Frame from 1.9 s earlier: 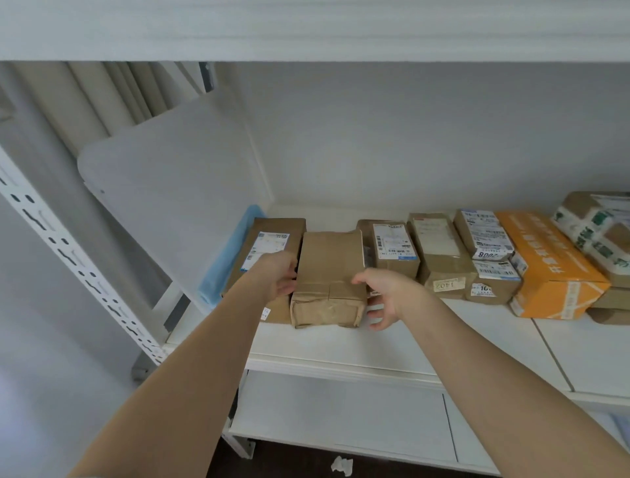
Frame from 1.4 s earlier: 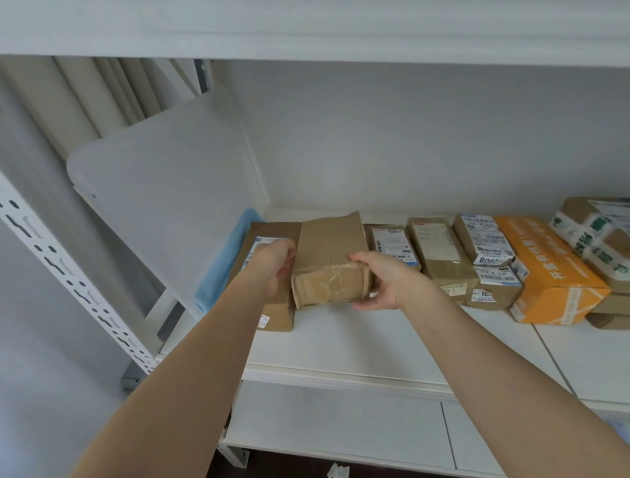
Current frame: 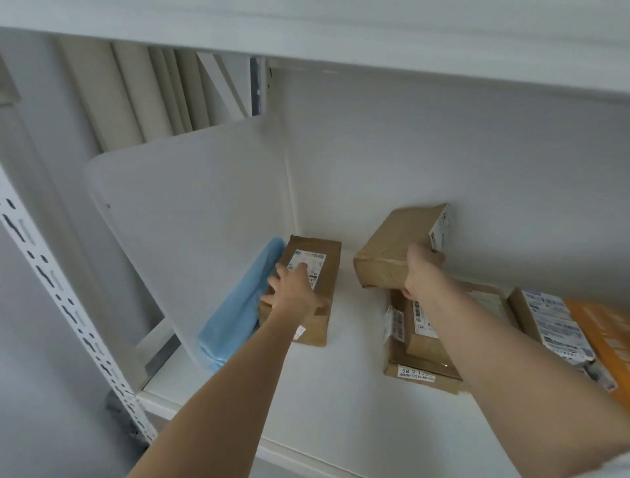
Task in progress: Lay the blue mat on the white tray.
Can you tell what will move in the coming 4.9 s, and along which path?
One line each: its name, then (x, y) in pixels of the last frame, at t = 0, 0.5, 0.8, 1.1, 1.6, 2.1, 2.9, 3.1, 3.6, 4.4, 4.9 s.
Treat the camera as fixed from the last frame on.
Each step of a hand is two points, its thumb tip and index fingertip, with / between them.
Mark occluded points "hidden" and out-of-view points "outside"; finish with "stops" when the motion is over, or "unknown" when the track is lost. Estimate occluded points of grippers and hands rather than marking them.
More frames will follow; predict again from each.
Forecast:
plain crumpled cardboard box: (399, 246) (370, 269) (365, 262) (369, 261) (373, 260) (373, 260) (373, 260) (373, 260) (373, 260) hidden hidden
dark brown box with shipping label: (307, 281) (315, 268) (312, 252) (311, 255) (301, 255) (301, 255) (301, 255) (301, 255) (301, 255) hidden hidden
white plastic tray: (202, 227) (202, 227) (202, 227) (202, 227) (202, 227) (202, 227) (204, 212) (192, 199) (203, 198) (276, 239) (315, 336)
blue mat with white side: (239, 307) (239, 307) (239, 307) (239, 307) (239, 307) (239, 307) (221, 286) (214, 273) (232, 279) (307, 338) (322, 434)
left hand: (327, 303)/(303, 269) (296, 285)/(296, 275) (322, 294)/(320, 289) (310, 297)/(312, 295) (249, 263)/(254, 249) (199, 323)/(188, 328) (189, 308)/(191, 320) (178, 302)/(181, 320) (185, 298)/(190, 305) (215, 342)/(226, 332) (203, 392)/(224, 375)
right hand: (412, 247)/(424, 252) (388, 259)/(391, 263) (385, 252)/(393, 265) (393, 266)/(393, 267) (325, 280)/(323, 276) (261, 316)/(263, 316) (218, 314)/(216, 300) (219, 301)/(216, 291) (268, 268)/(267, 261) (421, 270)/(462, 290) (509, 360)/(536, 375)

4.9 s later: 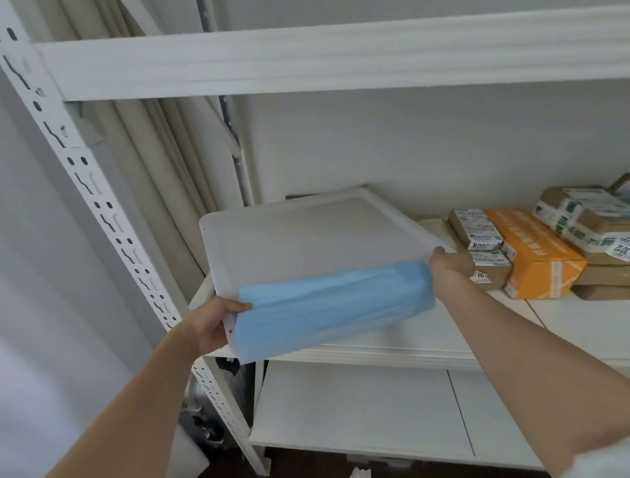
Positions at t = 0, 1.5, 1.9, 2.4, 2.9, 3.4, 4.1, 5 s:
white plastic tray: (317, 258) (299, 233) (302, 219) (295, 229) (306, 227) (301, 222) (302, 218) (321, 229)
blue mat with white side: (335, 309) (303, 257) (308, 237) (295, 246) (301, 241) (299, 236) (301, 233) (313, 245)
small cardboard box with large label: (399, 247) (399, 247) (397, 241) (395, 243) (438, 221) stops
flat brown box with stickers: (382, 266) (382, 266) (382, 266) (382, 266) (382, 266) (389, 250) (377, 251) (441, 217)
left hand: (254, 309)/(263, 299) (231, 273)/(211, 267) (241, 253)/(225, 248) (230, 259)/(223, 254) (233, 251)/(228, 248) (231, 249)/(223, 245) (233, 249)/(226, 244) (239, 259)/(235, 254)
right hand: (443, 249)/(464, 256) (420, 283)/(421, 283) (373, 258)/(403, 241) (376, 244)/(403, 237) (424, 236)/(441, 231) (371, 265)/(387, 270) (361, 279)/(390, 260) (476, 215)/(472, 213)

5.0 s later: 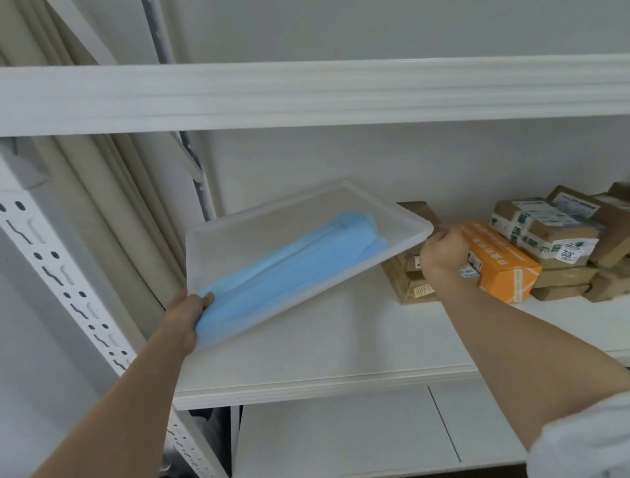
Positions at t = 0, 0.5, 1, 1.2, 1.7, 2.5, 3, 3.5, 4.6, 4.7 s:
white plastic tray: (300, 256) (298, 286) (300, 335) (294, 347) (295, 351) (293, 350) (294, 355) (312, 348) stops
blue mat with white side: (293, 274) (294, 316) (295, 379) (287, 390) (282, 382) (278, 378) (281, 382) (301, 378) (310, 383) (310, 383)
flat brown box with stickers: (417, 217) (417, 217) (417, 217) (417, 217) (417, 217) (417, 217) (392, 279) (391, 264) (359, 255) (360, 253)
left hand: (211, 296)/(207, 290) (197, 330)/(193, 323) (181, 399)/(172, 404) (166, 408)/(160, 417) (162, 388)/(161, 389) (176, 382)/(173, 380) (179, 388)/(181, 385) (205, 375)/(210, 367) (239, 344)/(231, 332) (240, 344)/(232, 332)
right hand: (449, 233)/(444, 231) (433, 270)/(428, 262) (453, 330)/(445, 313) (449, 341)/(442, 323) (442, 350)/(443, 338) (412, 350)/(419, 352) (405, 294)/(421, 295) (399, 286)/(411, 285) (368, 269)/(371, 271) (368, 272)/(372, 270)

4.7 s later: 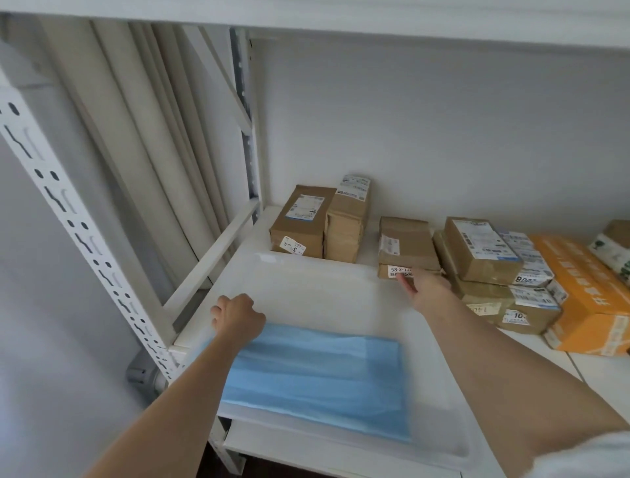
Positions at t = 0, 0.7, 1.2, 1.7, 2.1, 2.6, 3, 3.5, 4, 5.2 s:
blue mat with white side: (315, 376) (313, 375) (308, 347) (317, 343) (325, 349) (327, 351) (315, 348) (324, 347) (304, 336) (318, 340)
left hand: (250, 315)/(247, 299) (285, 343)/(282, 335) (275, 320)/(268, 317) (276, 338)/(274, 345) (330, 348)/(315, 337) (314, 346)/(303, 352) (274, 331)/(287, 340) (288, 330)/(298, 336) (274, 334)/(283, 333) (209, 288)/(216, 286)
right hand: (411, 271)/(416, 270) (376, 330)/(380, 329) (402, 313)/(401, 313) (365, 329)/(363, 338) (354, 347)/(347, 346) (354, 341)/(338, 332) (330, 337)/(343, 311) (291, 319)/(303, 323) (325, 329)/(317, 319) (435, 357)/(449, 310)

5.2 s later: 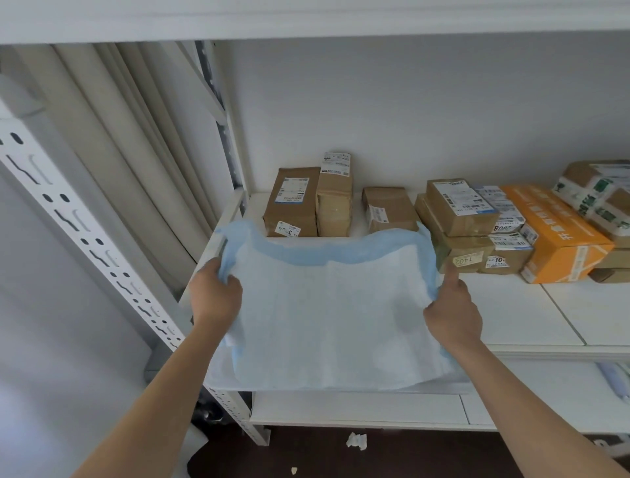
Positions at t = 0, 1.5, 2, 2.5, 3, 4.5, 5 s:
blue mat with white side: (330, 310) (350, 315) (338, 316) (337, 316) (348, 309) (344, 318) (343, 316)
left hand: (223, 281)/(228, 278) (259, 283)/(257, 283) (253, 289)/(250, 239) (270, 302)/(271, 303) (251, 289)/(250, 294) (237, 302)/(240, 300) (258, 258)/(260, 278)
right hand: (434, 307)/(441, 265) (314, 312)/(310, 297) (370, 316)/(365, 290) (362, 320)/(371, 294) (367, 319)/(371, 293) (403, 308)/(423, 304) (386, 297)/(397, 280)

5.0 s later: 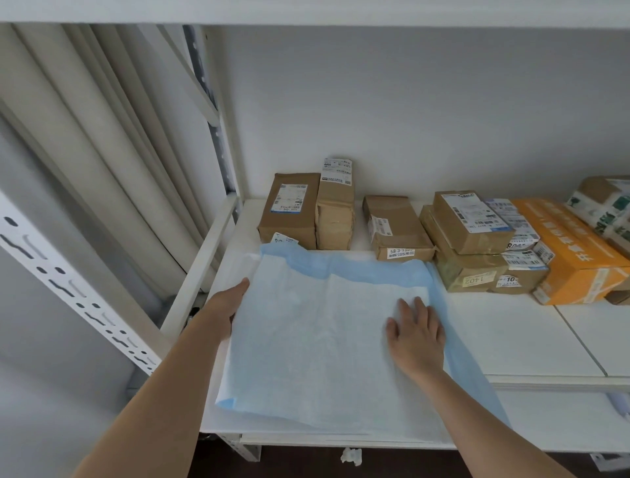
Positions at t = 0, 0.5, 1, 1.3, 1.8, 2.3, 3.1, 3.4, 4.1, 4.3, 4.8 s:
left hand: (252, 276)/(254, 296) (250, 295)/(237, 291) (237, 308)/(241, 286) (239, 307)/(240, 280) (255, 304)/(236, 293) (273, 304)/(260, 314) (235, 285)/(234, 284) (226, 308)/(232, 306) (287, 319)/(277, 293) (279, 325)/(266, 298) (256, 308)/(242, 281)
right hand: (391, 319)/(403, 299) (400, 319)/(407, 297) (384, 308)/(391, 286) (405, 298)/(411, 281) (445, 323)/(433, 303) (393, 304)/(403, 285) (410, 306)/(409, 306) (420, 317)/(418, 314) (390, 298)/(401, 277) (385, 300)/(403, 280) (356, 319)/(371, 288)

